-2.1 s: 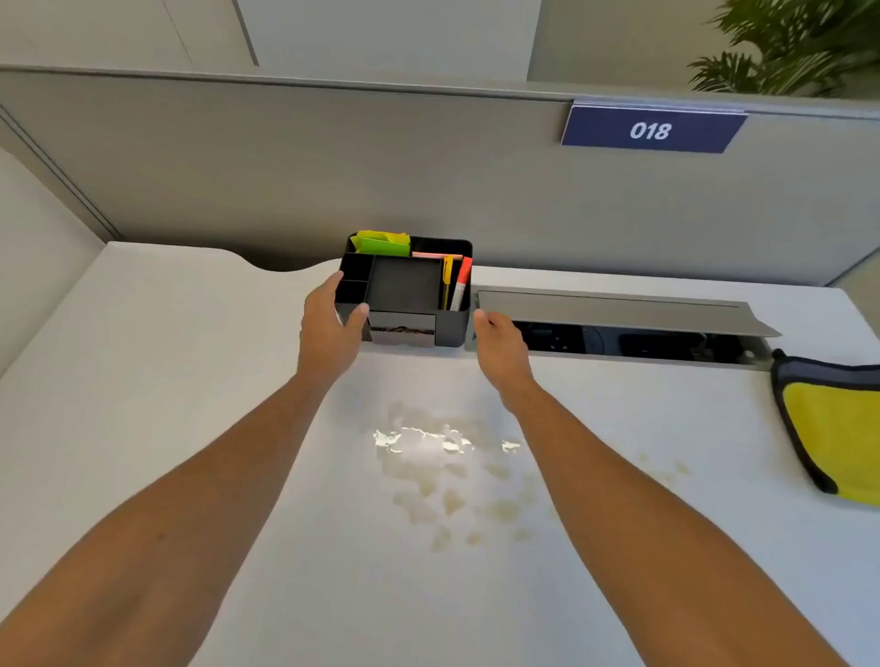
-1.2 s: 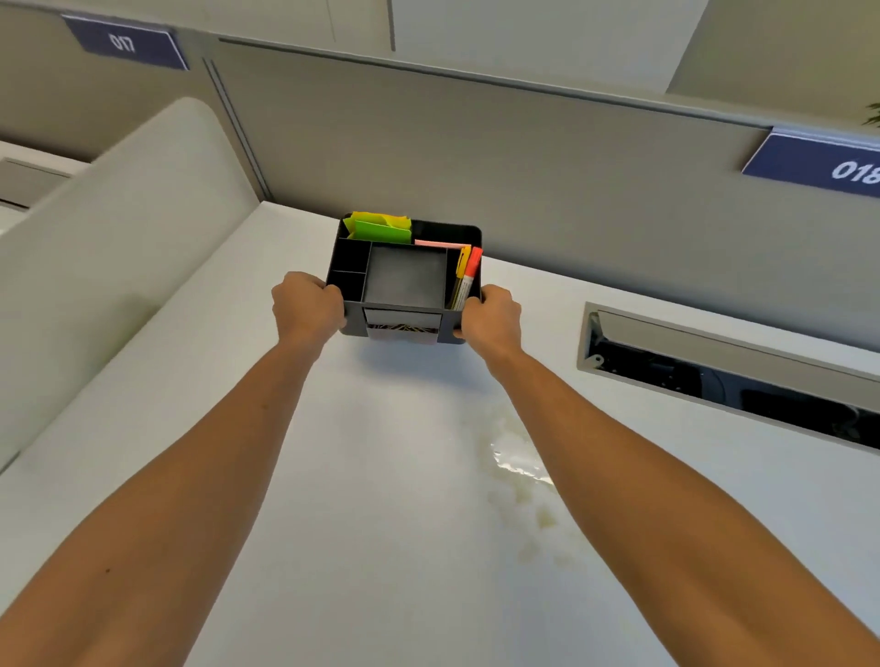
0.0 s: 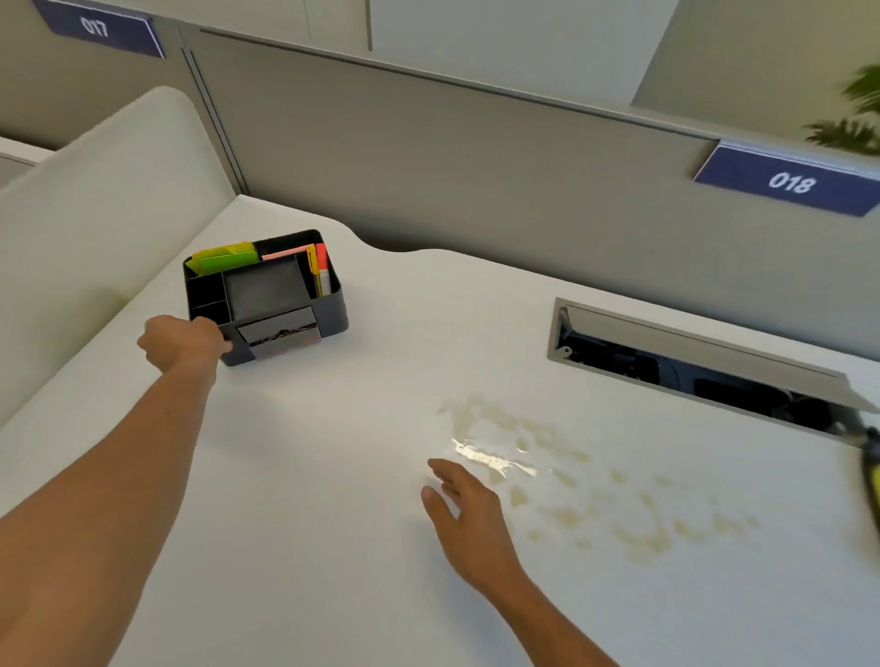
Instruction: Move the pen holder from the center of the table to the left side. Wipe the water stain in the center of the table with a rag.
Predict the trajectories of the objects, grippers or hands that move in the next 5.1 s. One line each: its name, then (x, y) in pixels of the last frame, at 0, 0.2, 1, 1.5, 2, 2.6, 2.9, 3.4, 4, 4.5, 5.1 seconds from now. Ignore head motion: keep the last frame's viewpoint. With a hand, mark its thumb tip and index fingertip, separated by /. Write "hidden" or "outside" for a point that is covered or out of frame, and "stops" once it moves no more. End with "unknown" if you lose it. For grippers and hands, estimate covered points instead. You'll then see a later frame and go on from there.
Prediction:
yellow rag with grey trim: (873, 479) (873, 479) (873, 479) outside (840, 533) (823, 523) (714, 481) (559, 468) (716, 526) (635, 477) (482, 399)
left hand: (209, 335)/(190, 338) (205, 322)/(177, 355) (499, 580)/(458, 529) (504, 574)/(459, 519) (505, 575)/(459, 520) (500, 573)/(460, 520) (498, 571)/(460, 519) (500, 571)/(461, 520) (436, 558)/(391, 513) (421, 550)/(388, 501) (419, 548)/(386, 502)
right hand: (425, 487)/(426, 458) (507, 522)/(505, 494) outside outside (784, 532)/(809, 518) (809, 532)/(843, 517) (700, 494)/(734, 464) (538, 503)/(558, 451) (711, 547)/(723, 511) (605, 491)/(638, 458) (463, 424)/(481, 383)

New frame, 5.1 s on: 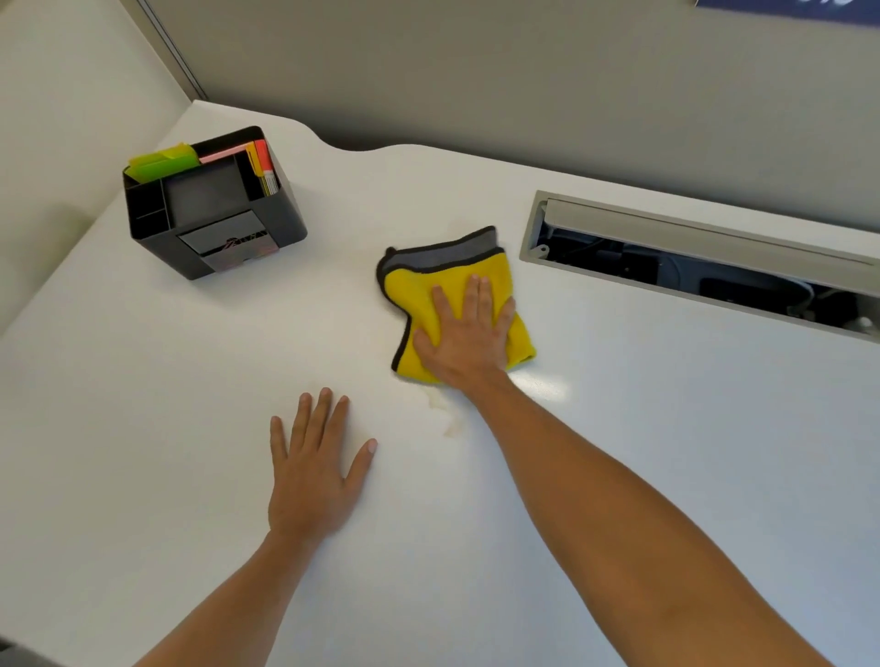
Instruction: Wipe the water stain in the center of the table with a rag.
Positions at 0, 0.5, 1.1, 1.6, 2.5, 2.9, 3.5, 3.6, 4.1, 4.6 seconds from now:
yellow rag with grey trim: (454, 307) (416, 387) (564, 497) (412, 417) (454, 311) (610, 349) (458, 385) (449, 394) (642, 443) (610, 479)
left hand: (366, 443)/(340, 402) (341, 447)/(329, 398) (337, 446)/(330, 405) (329, 441)/(321, 401) (334, 432)/(317, 401) (333, 433)/(316, 400) (332, 433)/(315, 401) (329, 433)/(315, 400) (331, 437)/(316, 405) (331, 440)/(314, 406)
right hand: (418, 328)/(442, 286) (395, 421)/(401, 370) (514, 510)/(554, 468) (361, 449)/(403, 393) (426, 330)/(444, 289) (572, 353)/(604, 322) (414, 410)/(452, 360) (410, 423)/(443, 369) (596, 455)/(640, 415) (548, 482)/(610, 449)

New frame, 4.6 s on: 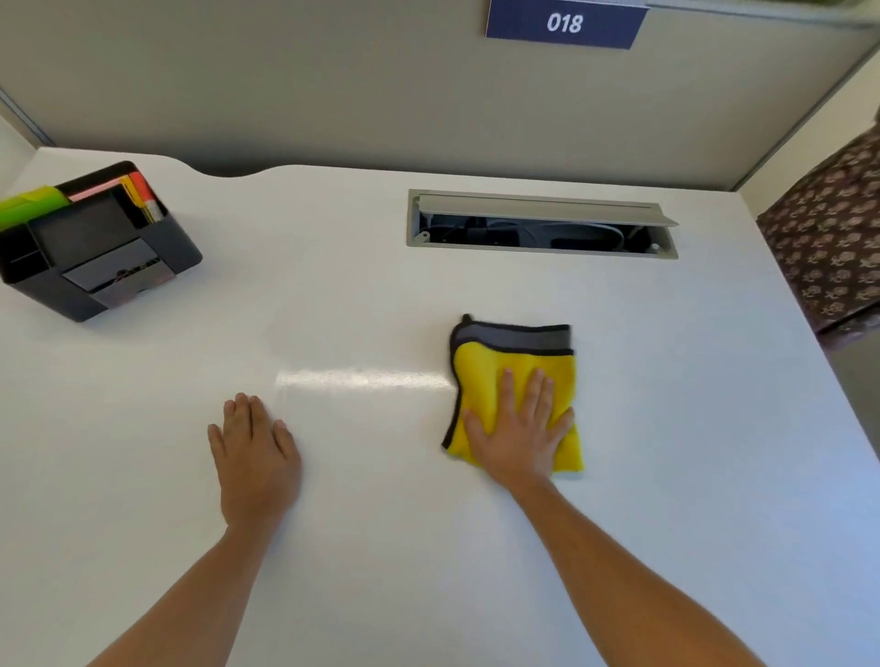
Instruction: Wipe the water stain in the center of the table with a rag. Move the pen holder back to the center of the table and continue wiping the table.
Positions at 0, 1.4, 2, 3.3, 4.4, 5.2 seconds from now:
black desk pen holder: (93, 241) (93, 241) (93, 241) (242, 203) (347, 189) (345, 190)
yellow rag with grey trim: (514, 395) (416, 322) (362, 354) stops
left hand: (273, 428)/(248, 407) (272, 426)/(259, 407) (123, 318)/(83, 297) (209, 233)/(196, 227) (308, 212)/(290, 194) (261, 393)/(250, 389)
right hand: (469, 411)/(510, 374) (373, 348)/(399, 302) (347, 352)/(363, 320) (338, 355)/(355, 317) (339, 353)/(357, 316) (332, 359)/(367, 322)

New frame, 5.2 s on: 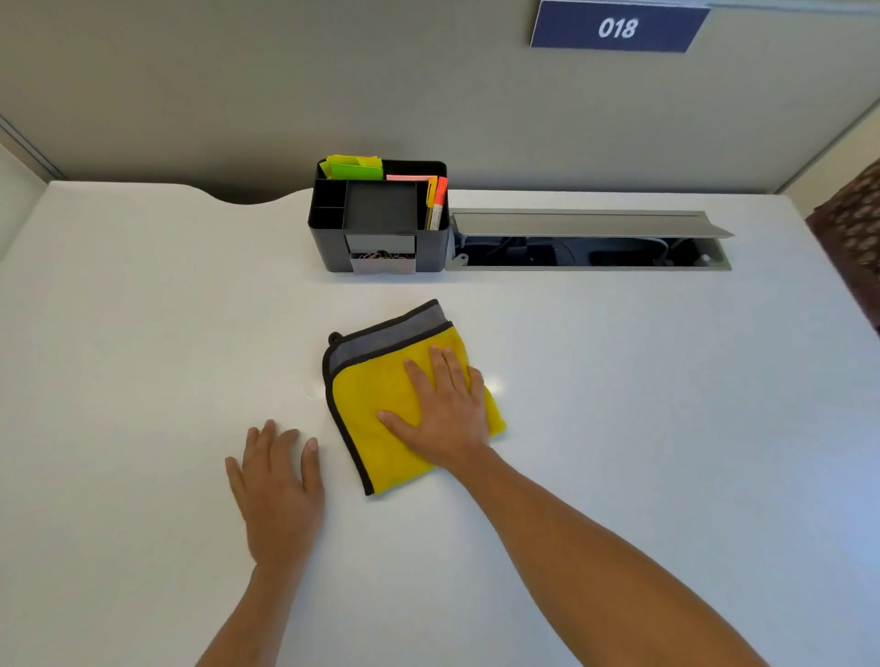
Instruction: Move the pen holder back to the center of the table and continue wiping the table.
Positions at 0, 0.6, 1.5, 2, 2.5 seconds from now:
yellow rag with grey trim: (410, 396) (453, 400) (791, 328) (816, 320) (823, 321)
left hand: (309, 447)/(294, 440) (414, 468)/(395, 458) (567, 453)/(535, 429) stops
right hand: (382, 405)/(413, 359) (498, 389)/(507, 357) (773, 333)/(792, 307) (780, 326)/(788, 300) (764, 329)/(778, 308)

